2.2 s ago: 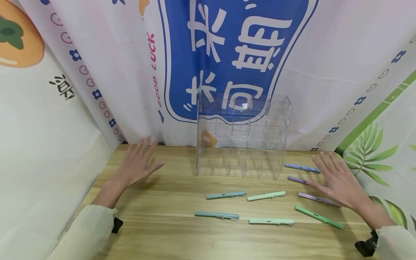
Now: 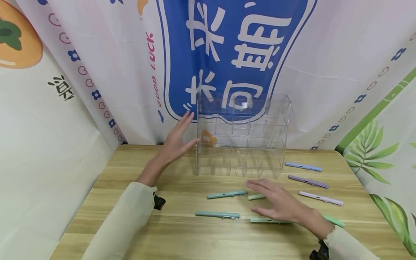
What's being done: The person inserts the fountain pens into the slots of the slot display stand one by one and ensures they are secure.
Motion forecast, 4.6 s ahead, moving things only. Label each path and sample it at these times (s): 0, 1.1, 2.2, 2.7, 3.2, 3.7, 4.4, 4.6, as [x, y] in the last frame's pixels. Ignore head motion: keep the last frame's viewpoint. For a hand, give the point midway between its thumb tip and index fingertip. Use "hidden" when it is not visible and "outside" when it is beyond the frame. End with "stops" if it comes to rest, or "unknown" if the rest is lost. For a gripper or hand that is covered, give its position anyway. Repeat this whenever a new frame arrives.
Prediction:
teal fountain pen: [218, 214] [218, 214] [218, 215] [218, 216] [220, 217] [223, 214] [237, 200] [242, 196]
right hand: [243, 195] [221, 213] [220, 218] [221, 217] [223, 216] [228, 211] [242, 197] [246, 194]

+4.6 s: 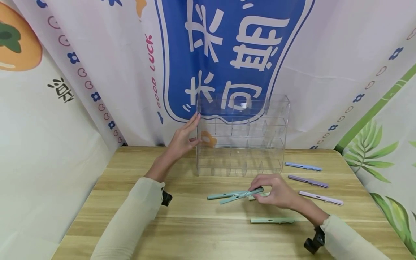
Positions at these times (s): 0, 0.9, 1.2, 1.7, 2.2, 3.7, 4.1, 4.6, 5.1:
teal fountain pen: [242, 196] [268, 175] [274, 171] [281, 166] [286, 163] [279, 166] stops
right hand: [246, 194] [272, 175] [278, 172] [285, 166] [290, 163] [280, 166] [278, 165] [280, 164] [286, 162]

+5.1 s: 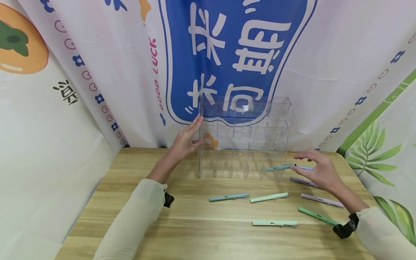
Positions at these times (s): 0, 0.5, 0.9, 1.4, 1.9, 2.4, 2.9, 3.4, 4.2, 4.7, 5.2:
right hand: [287, 164] [283, 164] [272, 172] [257, 181] [249, 188] [241, 191] [236, 195] [232, 198] stops

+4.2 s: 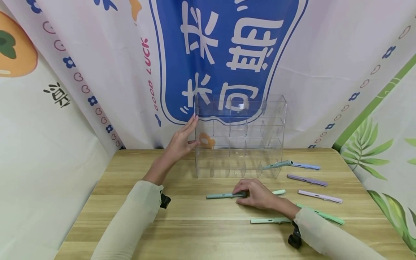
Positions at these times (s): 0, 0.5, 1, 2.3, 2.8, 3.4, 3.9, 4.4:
teal fountain pen: [226, 196] [226, 196] [226, 198] [237, 190] [245, 183] [252, 175] [255, 166] [254, 162]
right hand: [228, 198] [228, 197] [228, 198] [240, 188] [248, 182] [255, 175] [257, 167] [255, 162]

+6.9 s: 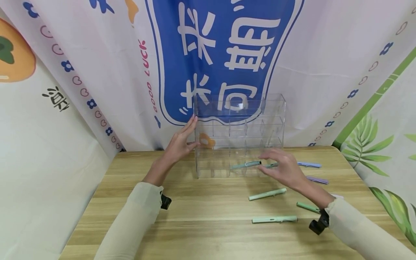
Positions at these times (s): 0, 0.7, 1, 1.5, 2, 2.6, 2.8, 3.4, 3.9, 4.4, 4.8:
pale mint fountain pen: [274, 219] [274, 219] [274, 219] [274, 219] [274, 219] [274, 219] [274, 219] [274, 219] [274, 219] [272, 211] [271, 203]
right hand: [253, 163] [263, 180] [266, 190] [271, 205] [274, 218] [276, 222] [276, 222] [274, 220] [275, 219] [274, 210] [272, 202]

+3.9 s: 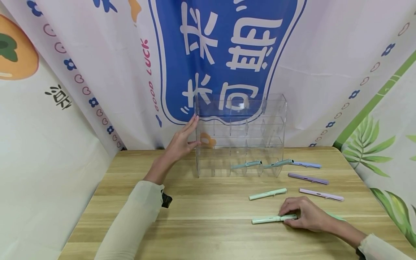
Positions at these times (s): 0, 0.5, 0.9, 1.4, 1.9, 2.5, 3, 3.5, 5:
pale mint fountain pen: [274, 219] [273, 210] [271, 202] [264, 192] [257, 181] [251, 170] [240, 163] [231, 161] [213, 164]
right hand: [275, 219] [274, 210] [272, 202] [267, 193] [260, 182] [253, 170] [241, 163] [231, 161] [212, 163]

